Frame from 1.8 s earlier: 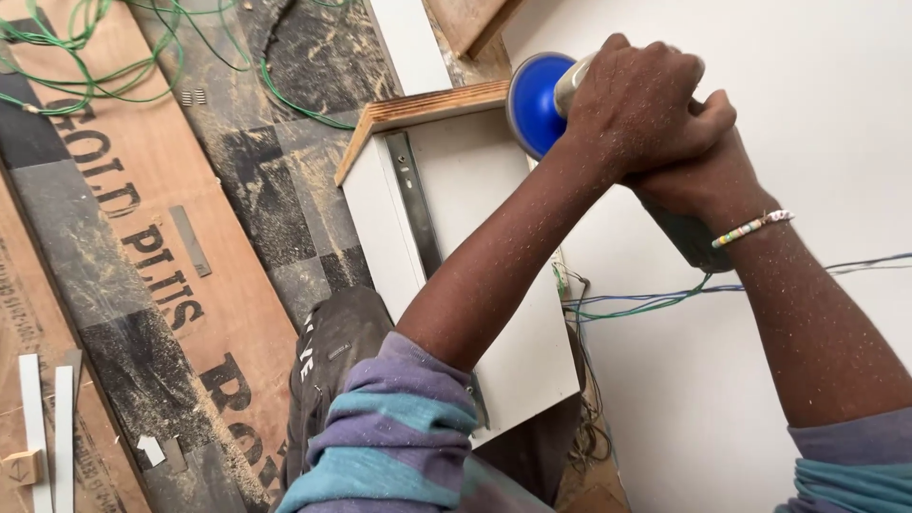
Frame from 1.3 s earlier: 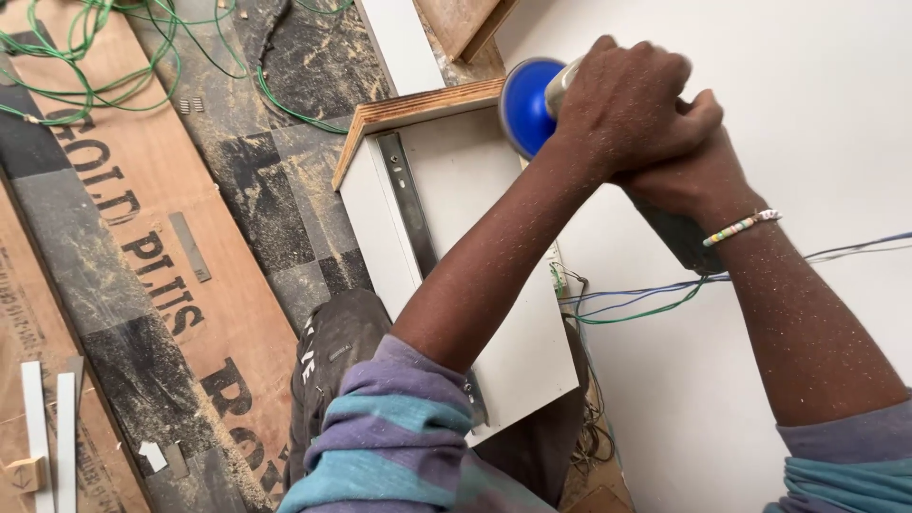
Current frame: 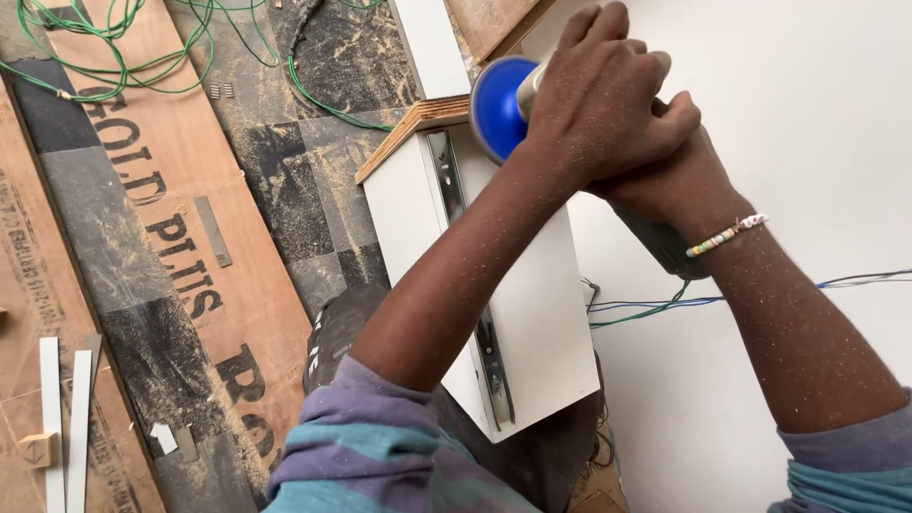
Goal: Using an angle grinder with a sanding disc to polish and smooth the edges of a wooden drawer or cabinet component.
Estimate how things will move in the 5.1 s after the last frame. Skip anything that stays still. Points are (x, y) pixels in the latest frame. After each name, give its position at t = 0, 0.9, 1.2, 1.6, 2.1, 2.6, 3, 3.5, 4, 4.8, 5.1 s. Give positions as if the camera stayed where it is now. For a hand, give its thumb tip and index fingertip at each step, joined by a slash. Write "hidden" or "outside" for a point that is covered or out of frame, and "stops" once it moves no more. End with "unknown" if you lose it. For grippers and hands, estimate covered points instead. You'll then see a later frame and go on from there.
angle grinder with sanding disc: (596, 160) (579, 158) (515, 155) (516, 154) (500, 149) (506, 146) (517, 146) (518, 145) (532, 148) (579, 153) (618, 166)
left hand: (687, 99)/(639, 104) (660, 94)/(616, 102) (580, 87)/(541, 91) (588, 81)/(546, 82) (566, 74)/(523, 75) (573, 70)/(537, 69) (585, 69)/(548, 69) (591, 67)/(558, 72) (606, 73)/(570, 78) (666, 96)/(623, 96) (717, 104)/(670, 102)
right hand: (574, 182)/(605, 129) (560, 180)/(582, 126) (496, 182)/(520, 115) (501, 180)/(514, 107) (488, 179)/(503, 107) (505, 175)/(519, 108) (511, 175)/(524, 102) (513, 172)/(529, 97) (526, 175)/(546, 108) (556, 174)/(592, 118) (601, 167)/(635, 135)

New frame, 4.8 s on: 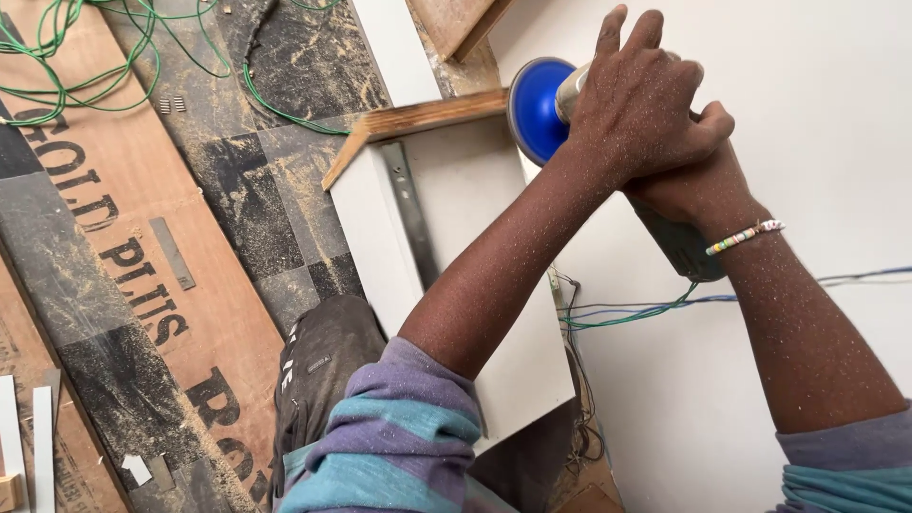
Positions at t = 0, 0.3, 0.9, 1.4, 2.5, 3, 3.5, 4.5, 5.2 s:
angle grinder with sanding disc: (627, 164) (662, 172) (634, 168) (626, 165) (564, 170) (576, 163) (528, 159) (466, 161) (483, 148)
left hand: (712, 107)/(668, 110) (756, 111)/(708, 112) (717, 116)/(672, 121) (706, 106)/(657, 116) (646, 117)/(596, 126) (652, 101)/(607, 112) (596, 89)/(554, 104) (512, 84)/(480, 96) (537, 66)/(503, 84)
right hand: (605, 185)/(632, 132) (645, 175)/(672, 144) (605, 188)/(641, 138) (596, 185)/(631, 127) (549, 198)/(572, 140) (555, 183)/(579, 129) (507, 182)/(526, 124) (458, 184)/(465, 114) (471, 176)/(487, 113)

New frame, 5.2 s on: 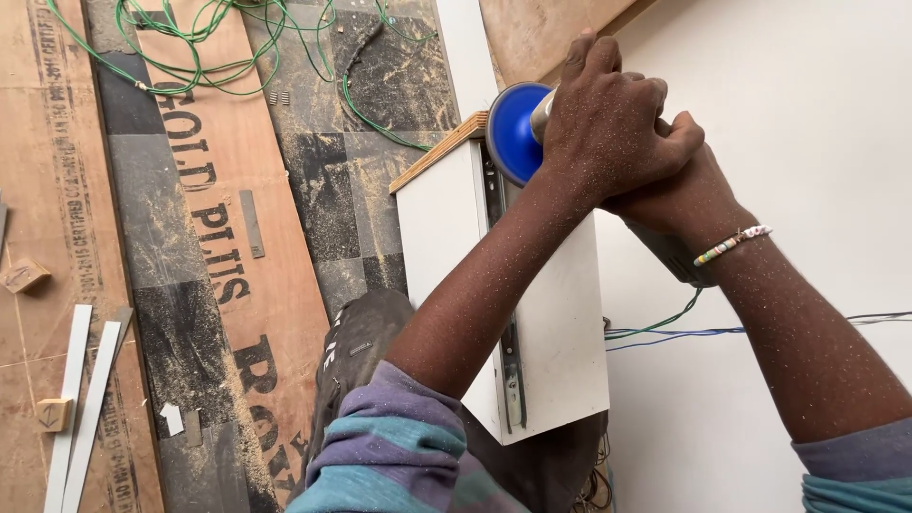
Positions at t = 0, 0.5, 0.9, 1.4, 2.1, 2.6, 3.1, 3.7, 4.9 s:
angle grinder with sanding disc: (606, 177) (649, 193) (687, 207) (777, 206) (638, 162) (618, 164) (631, 160) (571, 151) (658, 170)
left hand: (686, 114)/(643, 124) (736, 142)/(687, 143) (793, 162)/(740, 160) (706, 322)/(710, 266) (686, 251)/(653, 207) (708, 269)/(654, 208) (720, 260)/(658, 201) (682, 245)/(625, 189) (751, 273)/(682, 208)
right hand: (586, 200)/(614, 146) (624, 213)/(655, 156) (654, 213)/(694, 179) (720, 206)/(778, 199) (594, 190)/(653, 157) (569, 202)/(629, 158) (582, 197)/(642, 161) (526, 200)/(576, 148) (608, 201)/(667, 169)

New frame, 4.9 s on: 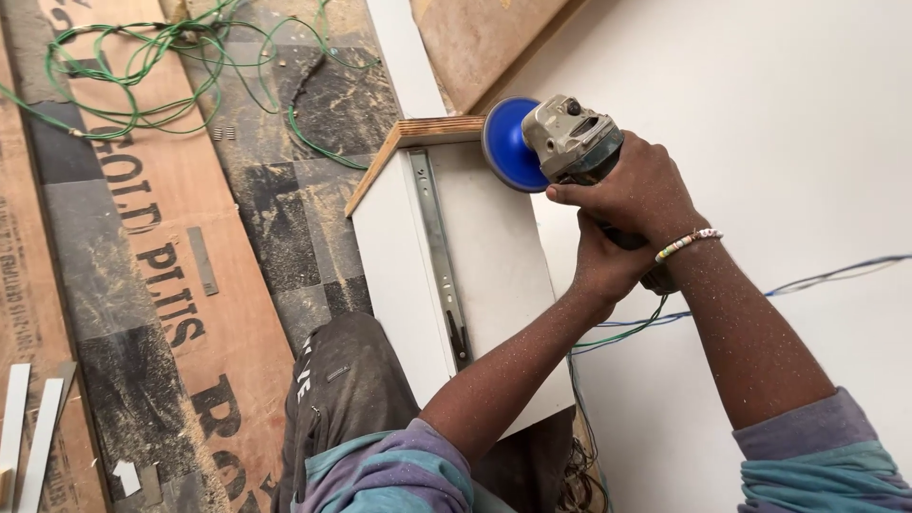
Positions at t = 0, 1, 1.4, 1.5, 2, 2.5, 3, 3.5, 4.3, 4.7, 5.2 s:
angle grinder with sanding disc: (589, 167) (641, 175) (605, 170) (584, 163) (542, 151) (521, 148) (605, 177) (681, 258) (686, 452) (682, 449) (697, 440)
white wooden drawer with metal slide: (462, 274) (462, 274) (462, 274) (462, 274) (462, 274) (462, 274) (462, 274) (462, 274) (462, 274) (489, 260) (499, 275)
left hand: (680, 242)/(617, 197) (722, 257)/(671, 215) (695, 248)/(647, 207) (677, 243)/(628, 206) (635, 225)/(592, 191) (619, 222)/(582, 190) (675, 251)/(625, 207) (673, 365)/(631, 265) (528, 318)/(488, 251) (460, 267)/(405, 230) (462, 283)/(405, 243)
right hand: (550, 199)/(597, 165) (601, 198)/(649, 186) (570, 197)/(624, 173) (547, 198)/(600, 166) (505, 192)/(556, 158) (492, 186)/(546, 149) (565, 191)/(626, 170) (661, 253)/(662, 244) (729, 457)/(665, 420) (741, 450)/(670, 418) (758, 442)/(676, 412)

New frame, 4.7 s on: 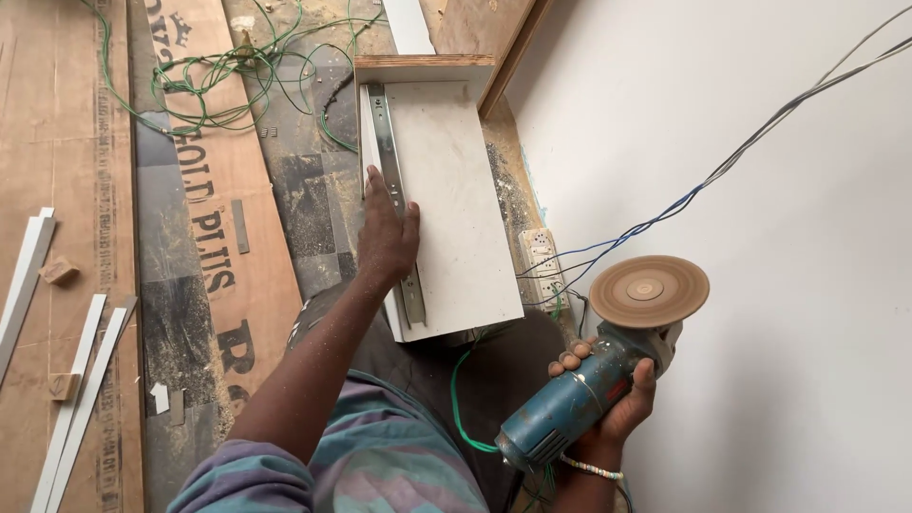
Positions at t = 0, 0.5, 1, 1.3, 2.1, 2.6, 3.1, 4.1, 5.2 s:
angle grinder with sanding disc: (601, 368) (614, 359) (720, 336) (680, 205) (506, 128) (493, 125) (491, 125) (517, 118) (573, 137)
white wooden drawer with metal slide: (437, 200) (428, 193) (422, 186) (393, 184) stops
left hand: (412, 204)/(366, 169) (406, 209)/(356, 168) (413, 205)/(373, 158) (642, 374)/(613, 237) (584, 195)/(565, 186) (574, 184)/(553, 176) (576, 179)/(557, 171) (595, 184)/(566, 175) (641, 205)/(610, 195)
right hand: (651, 364)/(595, 343) (667, 355)/(599, 336) (734, 328)/(741, 286) (656, 206)/(682, 175) (465, 152)/(535, 132) (453, 154)/(521, 132) (454, 154)/(520, 132) (477, 144)/(539, 131) (530, 155)/(590, 153)

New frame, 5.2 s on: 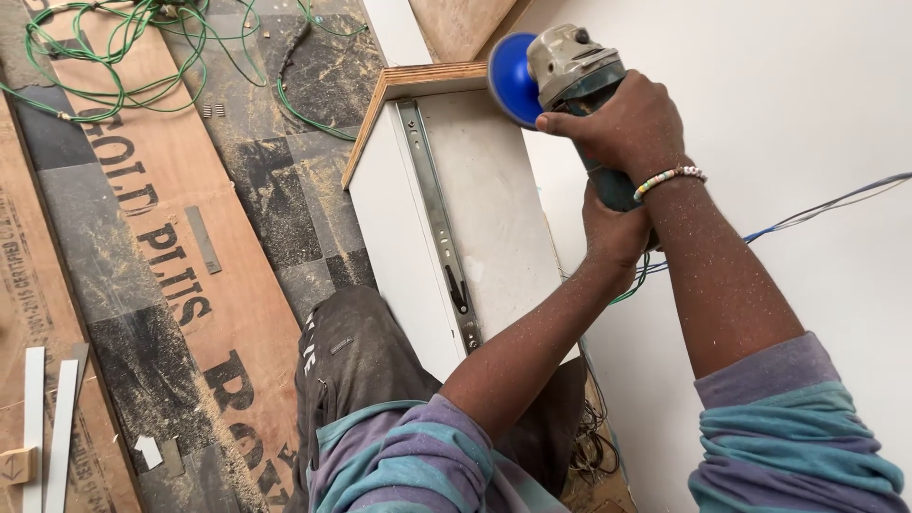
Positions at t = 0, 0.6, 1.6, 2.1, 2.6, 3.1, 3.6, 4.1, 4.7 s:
angle grinder with sanding disc: (589, 103) (515, 102) (432, 99) (512, 95) (636, 123) (535, 89) (650, 145) (689, 303) (716, 429)
left hand: (675, 190)/(628, 168) (614, 181)/(584, 164) (550, 168)/(518, 153) (607, 180)/(572, 160) (694, 212)/(659, 187) (627, 175)/(598, 158) (682, 255)/(642, 217) (598, 380)/(598, 308) (593, 483)/(610, 406)
right hand: (538, 128)/(605, 118) (472, 144)/(538, 115) (397, 148)/(467, 97) (466, 138)/(534, 113) (587, 125)/(644, 131) (492, 123)/(568, 97) (613, 138)/(640, 150) (629, 307)/(661, 289) (665, 424)/(669, 404)

